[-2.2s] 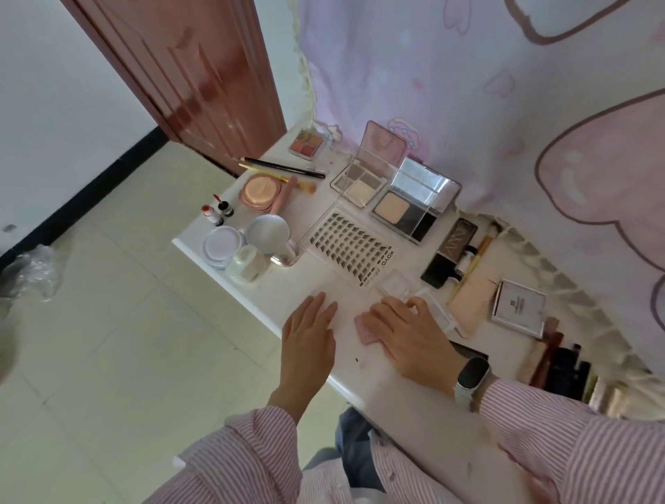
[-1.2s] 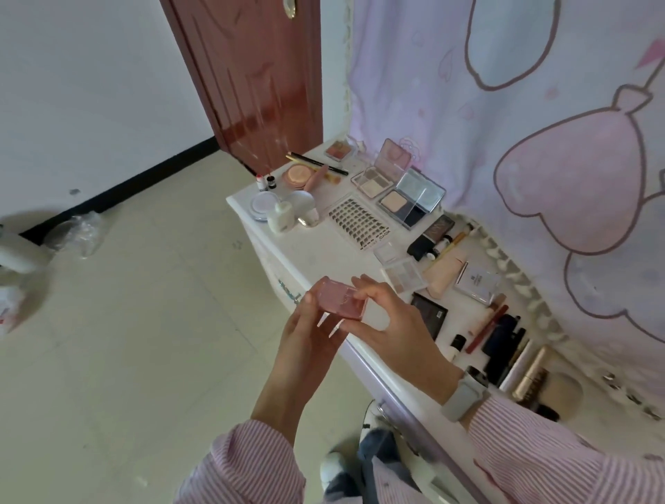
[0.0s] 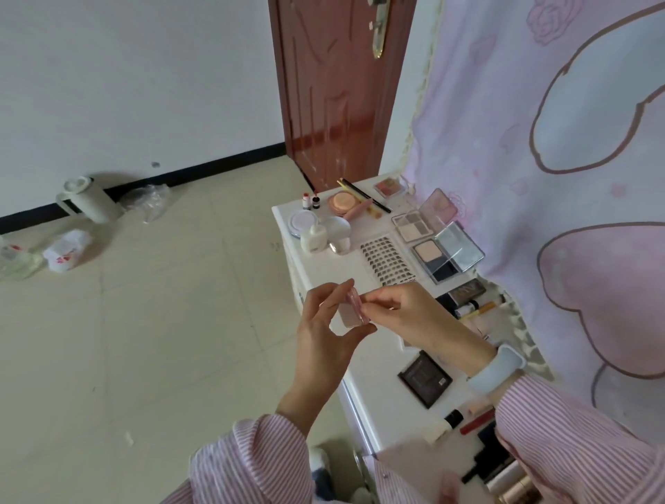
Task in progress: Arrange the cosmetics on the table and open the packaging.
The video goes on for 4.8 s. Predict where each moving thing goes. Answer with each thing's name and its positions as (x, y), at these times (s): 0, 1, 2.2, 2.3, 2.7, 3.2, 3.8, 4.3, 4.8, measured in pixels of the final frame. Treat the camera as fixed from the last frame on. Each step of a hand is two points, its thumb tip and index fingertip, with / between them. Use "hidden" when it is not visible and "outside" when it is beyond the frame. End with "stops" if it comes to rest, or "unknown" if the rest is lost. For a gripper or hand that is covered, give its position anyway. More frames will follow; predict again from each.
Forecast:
pink blush palette with clear lid: (352, 309) (343, 291) (349, 309) (348, 303) (343, 283) (335, 270) stops
white multicolor eyeshadow palette: (415, 335) (415, 335) (415, 335) (415, 335) (415, 335) (415, 335) (410, 329) (403, 322) (370, 321)
left hand: (373, 327)/(351, 275) (328, 269)/(344, 286) (336, 282)/(351, 303) (333, 277)/(347, 295) (326, 275)/(330, 279) (313, 275)/(312, 274) (360, 349)/(355, 316) (358, 342)/(354, 321) (354, 299)/(373, 301)
right hand: (359, 302)/(348, 309) (349, 290)/(345, 285) (371, 286)/(369, 292) (371, 288)/(369, 291) (363, 264)/(361, 270) (358, 247)/(359, 246) (405, 343)/(401, 306) (390, 337)/(397, 295) (366, 334)/(363, 303)

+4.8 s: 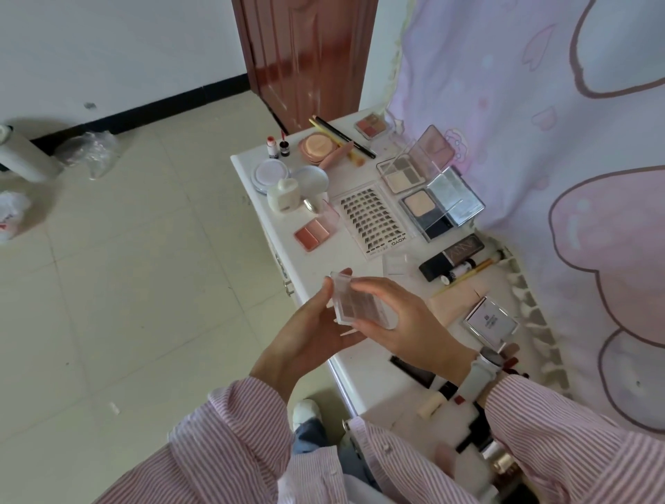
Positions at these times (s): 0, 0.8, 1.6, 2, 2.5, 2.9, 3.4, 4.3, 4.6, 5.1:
white multicolor eyeshadow palette: (356, 301) (350, 289) (324, 268) stops
small clear square case: (396, 265) (396, 265) (391, 264) (389, 263) (385, 285) (348, 305) (346, 306) (353, 315) (346, 306) (338, 300)
left hand: (336, 274)/(359, 273) (341, 291)/(332, 266) (314, 278)/(302, 270) (330, 311)/(296, 277) (322, 310)/(300, 283) (340, 293)/(359, 304) (335, 295)/(346, 293) (341, 310)/(346, 302) (322, 309)/(325, 301) (325, 316)/(317, 293)
right hand: (353, 319)/(346, 279) (355, 294)/(351, 283) (367, 234)/(367, 247) (384, 274)/(391, 260) (371, 287)/(377, 271) (344, 320)/(347, 277) (348, 315)/(346, 298) (364, 305)/(360, 297) (371, 290)/(365, 290) (391, 279)/(387, 267)

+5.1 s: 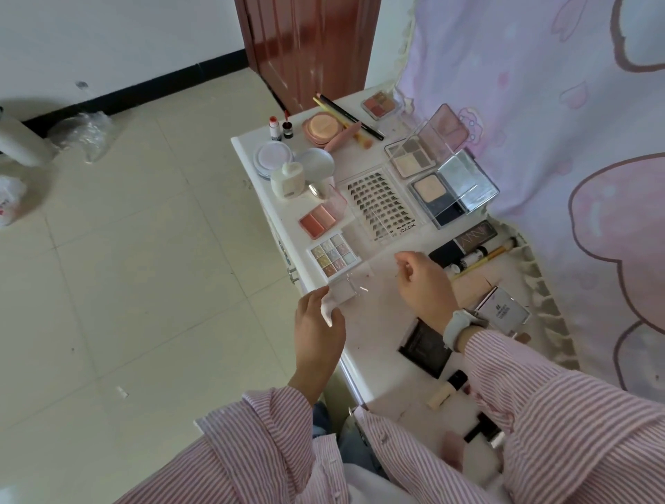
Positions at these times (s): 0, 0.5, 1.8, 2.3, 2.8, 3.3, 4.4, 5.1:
glass foundation bottle: (475, 237) (480, 233) (396, 312) (410, 308) (396, 328) (398, 292) (415, 241) (415, 241)
black square bottle cap: (446, 255) (438, 256) (436, 298) (441, 291) (420, 312) (457, 255) (438, 235) (438, 235)
left hand: (333, 306)/(324, 283) (358, 331)/(314, 293) (407, 320)/(397, 286) (415, 306)/(415, 307) (426, 321)/(416, 326) (414, 301)/(406, 276) (408, 284)/(406, 251) (405, 294)/(399, 273)
right hand: (401, 268)/(396, 256) (456, 253)/(445, 240) (421, 299)/(425, 291) (434, 256)/(459, 292) (413, 287)/(410, 306) (451, 259)/(449, 256) (464, 287)/(459, 281) (464, 246)/(465, 244)

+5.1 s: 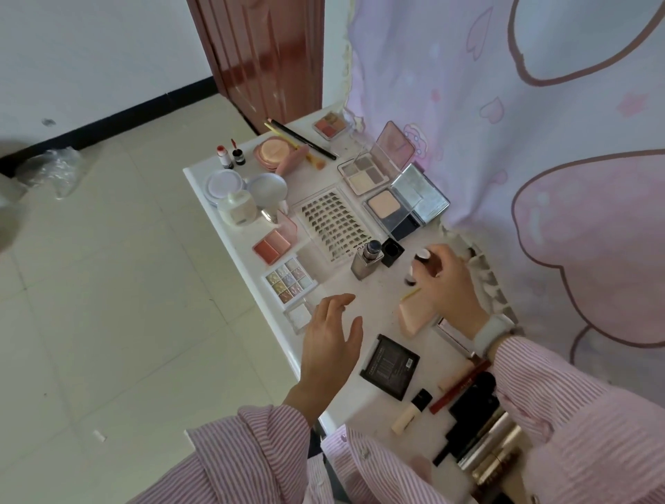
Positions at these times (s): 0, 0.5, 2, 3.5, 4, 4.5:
white lip gloss tube: (420, 261) (381, 331) (401, 346) (364, 289) stops
lip gloss cap with applicator: (410, 279) (361, 334) (332, 350) (344, 284) stops
yellow makeup brush with gold ferrule: (440, 275) (440, 275) (440, 275) (440, 275) (440, 275) (423, 281)
left hand: (358, 316)/(352, 295) (360, 324)/(356, 343) (335, 347)/(341, 349) (344, 285)/(336, 280) (340, 319)/(334, 294) (342, 374)/(347, 346)
right hand: (414, 261)/(415, 260) (383, 321)/(378, 326) (402, 340)/(395, 338) (363, 290)/(365, 290) (430, 285)/(418, 272) (452, 269)/(444, 258)

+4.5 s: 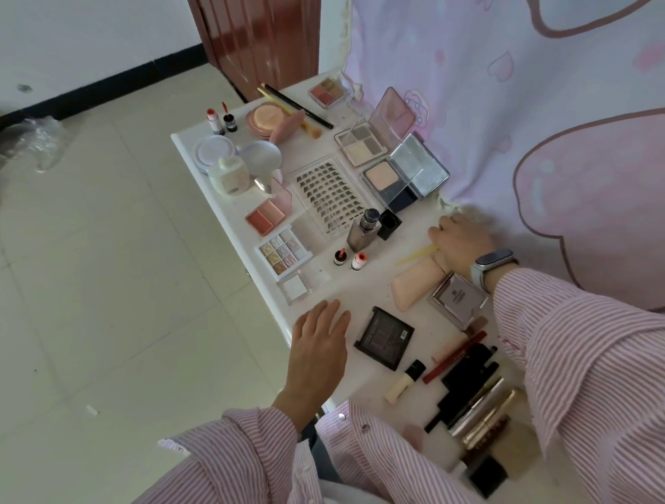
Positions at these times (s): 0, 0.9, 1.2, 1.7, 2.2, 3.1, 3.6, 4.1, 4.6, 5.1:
yellow makeup brush with gold ferrule: (420, 253) (346, 305) (362, 296) stops
peach cosmetic tube: (421, 279) (421, 279) (414, 288) (413, 283) (391, 330) (446, 288) (450, 244) stops
peach oval tube cap: (401, 295) (402, 296) (402, 296) (385, 311) (361, 333) (368, 308) (427, 257) (425, 243) stops
silver square mirror compact: (460, 299) (460, 299) (460, 299) (460, 299) (460, 299) (460, 299) (460, 299) (460, 299) (458, 289) (400, 309)
left hand: (336, 346)/(341, 318) (330, 342)/(323, 331) (335, 348)/(331, 325) (337, 348)/(334, 322) (376, 338)/(361, 309) (378, 305)/(376, 299) (420, 261)/(416, 248) (423, 258)/(414, 231) (393, 302)/(394, 290) (393, 313)/(383, 290)
right hand: (449, 243)/(441, 232) (385, 292)/(372, 291) (429, 286)/(405, 255) (424, 275)/(420, 272) (400, 303)/(393, 298) (455, 290)/(445, 280) (462, 261)/(460, 249) (471, 265)/(467, 243) (438, 291)/(464, 252) (415, 289)/(386, 313)

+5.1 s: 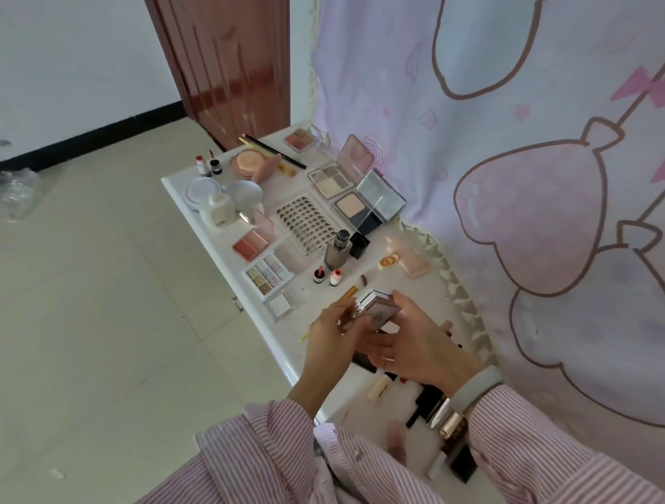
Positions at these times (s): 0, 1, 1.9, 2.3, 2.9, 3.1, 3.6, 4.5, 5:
silver square mirror compact: (372, 310) (353, 318) (398, 314) (395, 307) (410, 297) (409, 294) (407, 281) (403, 287) (403, 287)
black square eyeshadow palette: (364, 361) (364, 361) (364, 361) (364, 361) hidden hidden hidden (354, 342) (349, 339)
left hand: (366, 314)/(358, 297) (365, 306)/(341, 289) (370, 299)/(376, 298) (373, 286)/(387, 293) (406, 329)/(385, 293) (396, 335)/(379, 296) (400, 323)/(392, 293) (316, 357)/(319, 342) (333, 336)/(338, 336)
right hand: (382, 291)/(361, 314) (367, 324)/(360, 315) (427, 289)/(422, 293) (416, 290)/(416, 287) (436, 276)/(426, 278) (432, 273)/(424, 278) (431, 265)/(423, 268) (354, 358)/(355, 315) (361, 326)/(347, 321)

